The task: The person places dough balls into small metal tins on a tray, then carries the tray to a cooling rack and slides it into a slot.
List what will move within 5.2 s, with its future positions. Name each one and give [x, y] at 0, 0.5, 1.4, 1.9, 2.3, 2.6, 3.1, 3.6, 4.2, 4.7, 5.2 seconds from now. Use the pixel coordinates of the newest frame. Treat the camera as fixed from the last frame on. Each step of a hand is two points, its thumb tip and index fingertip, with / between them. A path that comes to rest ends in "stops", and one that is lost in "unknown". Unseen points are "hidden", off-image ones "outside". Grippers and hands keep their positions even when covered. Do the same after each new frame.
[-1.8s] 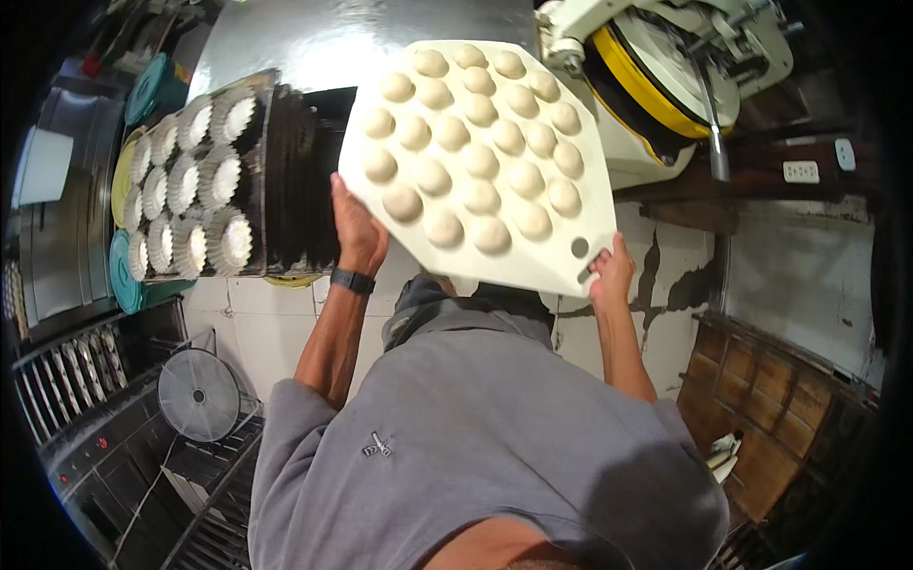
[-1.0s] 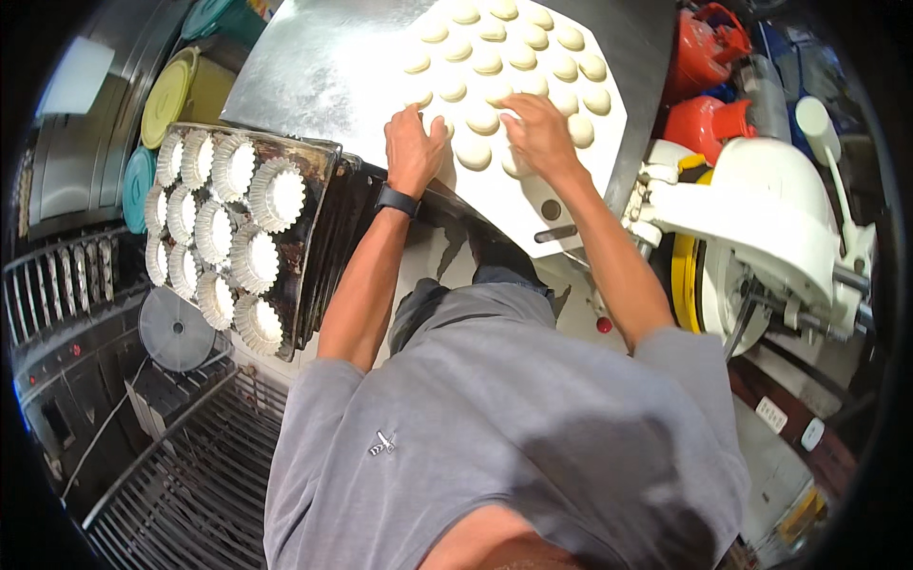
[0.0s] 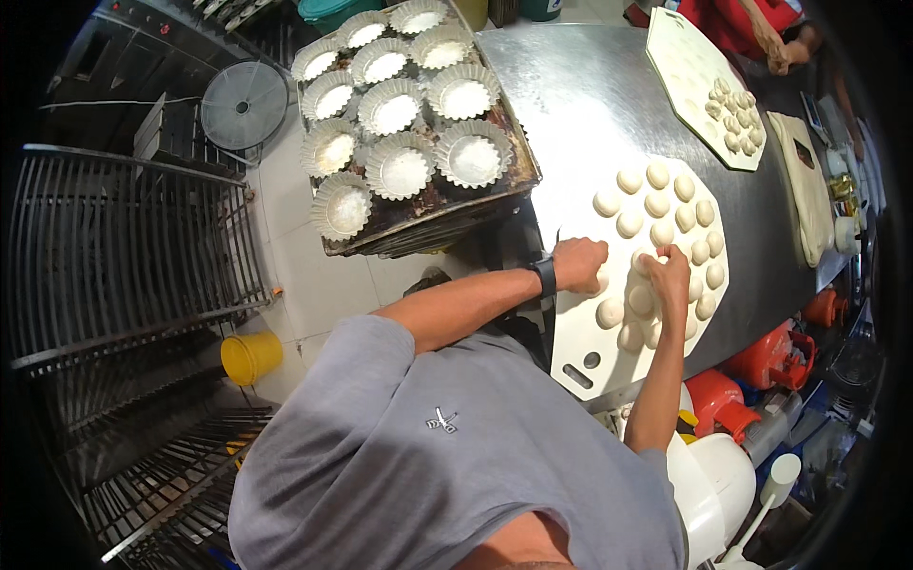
dough ball: [493, 189] [402, 170] [399, 183] [389, 191] stops
dough ball: [576, 204] [534, 162] [460, 167] [458, 175] stops
dough ball: hidden hidden hidden [367, 163] [380, 141] stops
dough ball: hidden [558, 166] [477, 158] [456, 122] [434, 121] [448, 118] stops
dough ball: hidden hidden hidden hidden hidden [586, 190] [592, 200] [511, 136] [377, 63] [367, 92] [367, 92]
dough ball: hidden hidden hidden hidden hidden [607, 206] [640, 219] [579, 150] [472, 64] [424, 72] [424, 72]
dough ball: hidden hidden hidden hidden hidden hidden [612, 177] hidden hidden [328, 48] [346, 51]
dough ball: hidden hidden hidden hidden hidden hidden hidden hidden [497, 60] [412, 34] [402, 41]
left hand: [594, 281]/[592, 265] [400, 182]/[406, 140] [387, 184]/[391, 164] [360, 168]/[364, 144] [371, 131]/[383, 111] [400, 118]/[410, 90] [595, 204]/[589, 182] [618, 184]/[607, 180] [374, 58]/[366, 49] [323, 49]/[328, 39] [340, 47]/[345, 34]
right hand: [643, 258]/[656, 256] [526, 162]/[550, 146] [450, 165]/[461, 145] [444, 132]/[445, 109] [442, 121]/[439, 107] [593, 148]/[596, 139] [638, 218]/[645, 207] [639, 204]/[652, 205] [458, 64]/[473, 44] [391, 36]/[397, 25] [427, 25]/[421, 11]

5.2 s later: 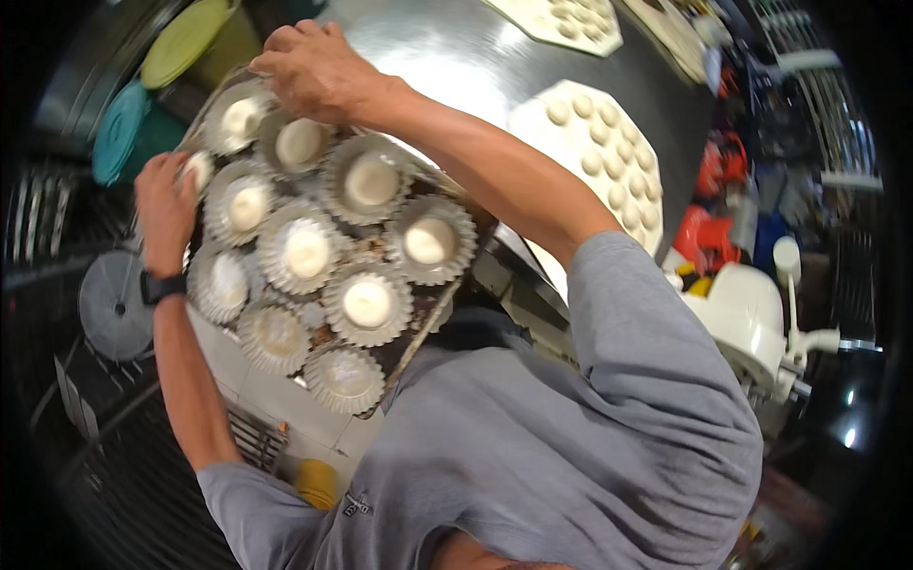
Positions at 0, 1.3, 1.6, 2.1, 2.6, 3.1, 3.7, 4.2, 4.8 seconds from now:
baking tray of fluted tins: [317, 235] [317, 235] [317, 235] [317, 235] [317, 235] [317, 235] [327, 223] [338, 198] [331, 212]
dough ball: [367, 301] [367, 301] [367, 301] [367, 301] [367, 301] [367, 301] [405, 298] [417, 271] [409, 293]
dough ball: [429, 239] [429, 239] [429, 239] [429, 239] [429, 239] [429, 239] [470, 243] [488, 222] [470, 245]
dough ball: [305, 252] [305, 252] [305, 252] [305, 252] [305, 252] [305, 252] [342, 247] [358, 219] [347, 241]
dough ball: [371, 181] [371, 181] [371, 181] [371, 181] [371, 181] [371, 181] [416, 178] [438, 161] [420, 183]
dough ball: [248, 208] [248, 208] [248, 208] [248, 208] [248, 208] [248, 208] [273, 204] [296, 180] [283, 200]
dough ball: [300, 141] [300, 141] [300, 141] [300, 141] [300, 141] [300, 141] [333, 140] [365, 120] [347, 143]
dough ball: [195, 171] [206, 175] [206, 175] [206, 175] [206, 175] [206, 175] [204, 184] [230, 154] [222, 175]
dough ball: [242, 118] [242, 118] [242, 118] [242, 118] [242, 118] [242, 118] [259, 119] [295, 94] [280, 118]
dough ball: hidden hidden hidden [370, 352] [365, 356] [365, 356] [381, 349] [387, 325] [377, 342]
dough ball: hidden hidden hidden [294, 312] [298, 308] [298, 308] [313, 300] [317, 274] [310, 291]
dough ball: hidden hidden hidden hidden [168, 302] [187, 244] [182, 265] [195, 247] [187, 260]
dough ball: hidden hidden hidden hidden [235, 261] [244, 260] [253, 260] [263, 239] [257, 254]
left hand: [187, 173]/[182, 152] [604, 135]/[591, 125] [630, 175]/[619, 147] [363, 390]/[345, 384] [166, 308]/[154, 286] [181, 244]/[169, 232] [315, 381]/[324, 374] [333, 370]/[325, 363] [325, 374]/[321, 365]
right hand: [285, 80]/[267, 66] [635, 155]/[635, 150] [638, 145]/[646, 138] [297, 340]/[284, 318] [227, 310]/[213, 284] [334, 174]/[324, 141] [471, 148]/[496, 160] [497, 128]/[466, 137] [481, 162]/[471, 171]

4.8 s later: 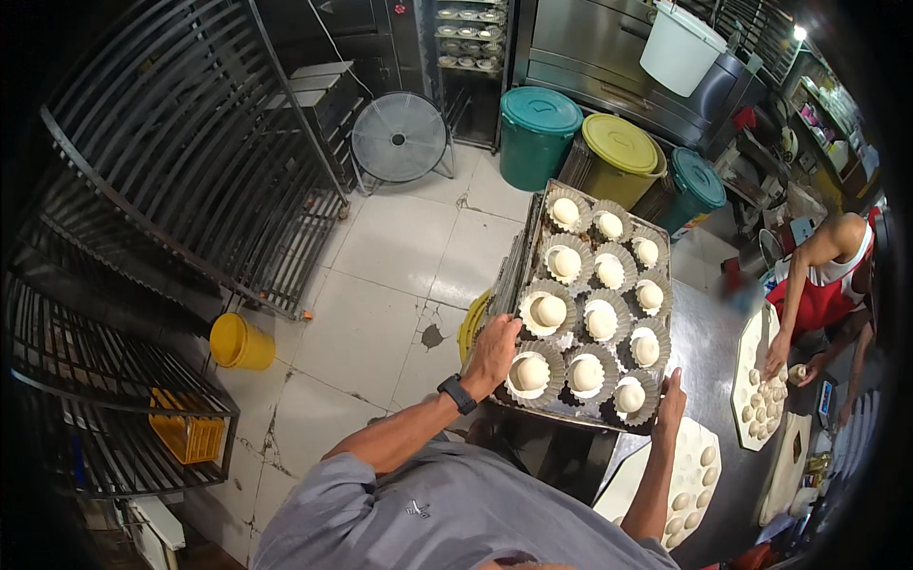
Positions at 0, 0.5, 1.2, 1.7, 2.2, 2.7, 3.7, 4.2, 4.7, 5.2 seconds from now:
baking tray of fluted tins: [596, 306] [577, 289] [428, 150] [436, 112] [437, 105] [427, 113] [424, 100] [412, 99] stops
dough ball: [586, 375] [560, 355] [397, 191] [424, 135] [430, 121] [423, 128] [423, 113] [410, 111] [408, 111] [414, 105]
dough ball: [629, 396] [613, 388] [443, 216] [450, 142] [453, 123] [444, 129] [441, 116] [427, 114] [425, 114] [432, 107]
dough ball: [601, 321] [581, 300] [426, 155] [436, 117] [438, 109] [431, 117] [431, 104] [420, 103] [419, 103] [424, 98]
dough ball: [645, 348] [634, 338] [478, 182] [464, 125] [463, 112] [455, 119] [452, 107] [439, 107] [438, 107] [444, 101]
dough ball: [609, 271] [592, 250] [441, 118] [443, 97] [442, 95] [434, 102] [433, 91] [423, 91] stops
dough ball: [649, 295] [639, 281] [486, 137] [468, 104] [465, 97] [456, 104] [452, 94] [441, 94] stops
dough ball: [609, 225] [593, 205] [448, 89] [445, 79] [441, 81] [434, 89] [433, 81] [424, 81] stops
dough ball: [646, 251] [637, 236] [490, 107] [469, 86] [463, 85] [455, 92] [452, 84] [442, 85] [442, 87] hidden
dough ball: [529, 372] [501, 347] [354, 195] [397, 142] [407, 130] [402, 136] [406, 120] [396, 117] [393, 118] [399, 112]
dough ball: [548, 309] [529, 286] [389, 152] [408, 123] [415, 116] [412, 123] [415, 107] [406, 105] [405, 107] [410, 101]
dough ball: [565, 211] [544, 187] [401, 81] [417, 75] [418, 81] [412, 90] [416, 80] stops
dough ball: [565, 262] [549, 238] [407, 119] [420, 101] [423, 101] [417, 108] [420, 94] stops
left hand: [512, 333]/[513, 329] [479, 299]/[483, 292] [341, 152]/[354, 160] [380, 122]/[389, 124] [395, 114]/[400, 116] [392, 122]/[396, 124] [393, 107]/[392, 107] [385, 104]/[386, 105] stops
right hand: [674, 370]/[653, 378] [672, 363]/[644, 365] [499, 206]/[483, 212] [472, 138]/[471, 141] [471, 114]/[470, 118] [463, 120]/[461, 123] [464, 116]/[461, 117] [449, 114]/[447, 116] [447, 114]/[446, 117] [454, 108]/[452, 111]

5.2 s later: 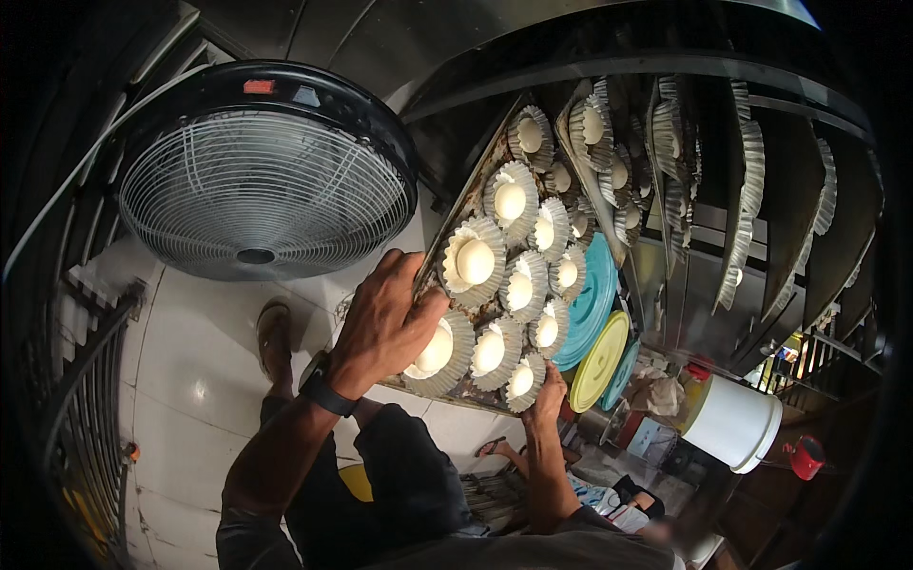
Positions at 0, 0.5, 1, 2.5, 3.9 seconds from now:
baking tray of fluted tins: [506, 271] [526, 245] [531, 220] [592, 228] hidden
dough ball: [488, 351] [508, 318] [516, 265] hidden hidden
dough ball: [522, 379] [543, 353] [549, 307] hidden hidden
dough ball: [519, 289] [537, 258] [546, 215] hidden hidden
dough ball: [548, 329] [566, 304] [573, 264] hidden hidden
dough ball: [542, 231] [560, 206] hidden hidden hidden
dough ball: [566, 274] [584, 250] hidden hidden hidden
dough ball: [432, 348] [449, 306] [463, 245] hidden hidden
dough ball: [475, 261] [494, 226] [505, 180] hidden hidden
dough ball: [529, 135] [546, 115] hidden hidden hidden
dough ball: [509, 199] [527, 172] [540, 138] hidden hidden
left hand: [429, 296]/[420, 273] [447, 268]/[455, 246] [451, 300]/[445, 261] [411, 472]/[398, 444] outside
right hand: [546, 361]/[538, 358] [560, 338]/[551, 333] [573, 297]/[564, 291] [522, 548]/[509, 539] outside

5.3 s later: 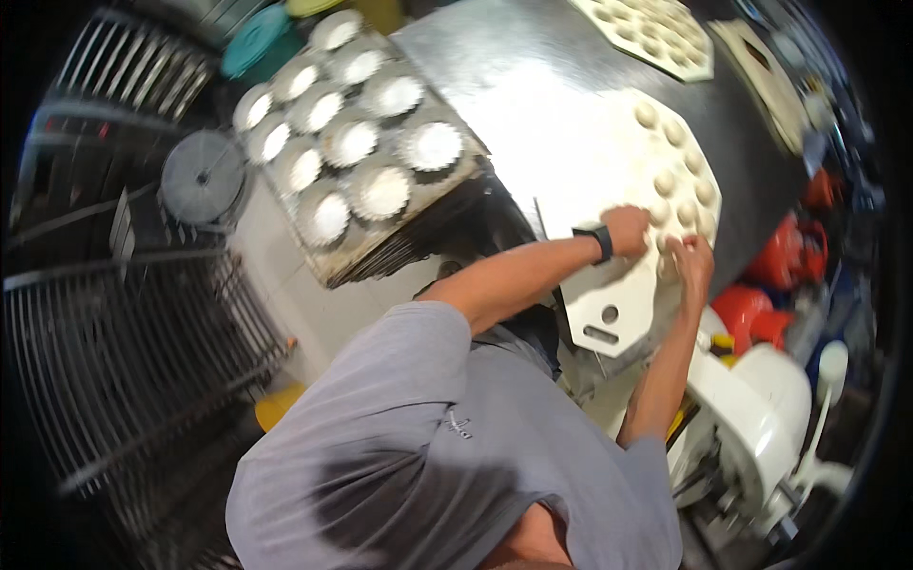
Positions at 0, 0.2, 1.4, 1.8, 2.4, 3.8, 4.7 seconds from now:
dough ball: hidden [640, 249] [326, 216] stops
dough ball: hidden [674, 266] [378, 182] stops
dough ball: hidden hidden hidden [696, 166] [726, 188] [389, 88] [389, 88]
dough ball: hidden hidden hidden [690, 164] [690, 164] [364, 55] [359, 58]
dough ball: hidden hidden hidden [659, 163] [673, 160] [252, 138] [266, 141]
left hand: [642, 246]/[637, 228] [632, 256]/[632, 238] [292, 172]/[297, 154] [486, 109]/[498, 85] [679, 155]/[676, 153] [247, 134]/[243, 121] [577, 135]/[586, 123]
right hand: [670, 237]/[681, 241] [671, 235]/[686, 230] [350, 148]/[335, 142] [671, 179]/[677, 174] [734, 180]/[727, 178] [330, 69]/[335, 51] [699, 209]/[705, 212]

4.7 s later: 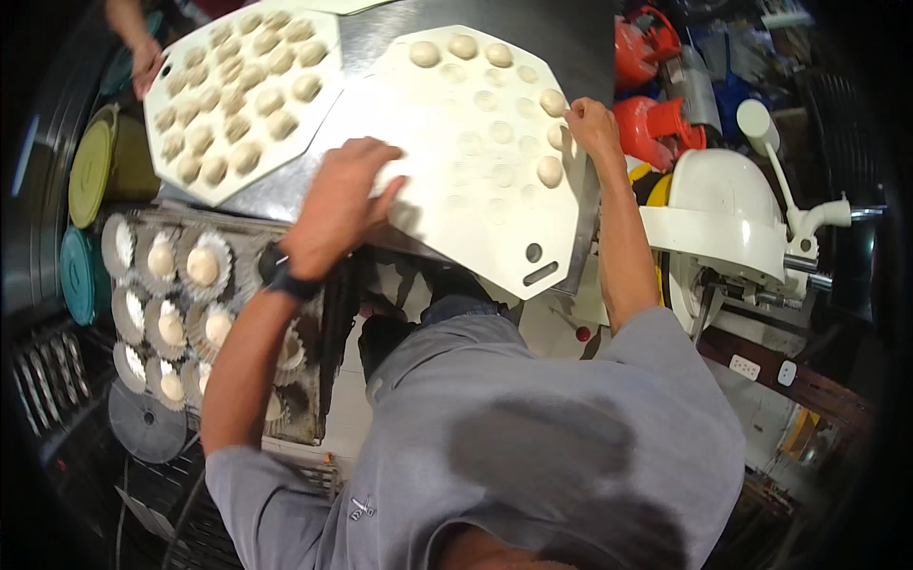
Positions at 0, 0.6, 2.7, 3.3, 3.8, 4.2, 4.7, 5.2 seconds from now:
dough ball: [549, 171] [560, 164] [468, 119] hidden hidden hidden hidden hidden
dough ball: [558, 137] [559, 129] [472, 85] [559, 211] [562, 231] [563, 246] [565, 229] [569, 222]
left hand: [393, 180]/[392, 158] [570, 173]/[565, 139] [485, 130]/[471, 95] [501, 220]/[498, 206] [503, 217]/[507, 204] [495, 247]/[498, 234] [501, 234]/[503, 223] [498, 223]/[505, 211]
right hand: [558, 113]/[565, 109] [573, 115]/[575, 111] [477, 89]/[468, 67] [555, 204]/[561, 192] [551, 200]/[555, 197] [559, 240]/[561, 234] [563, 225]/[564, 218] [569, 220]/[570, 215]

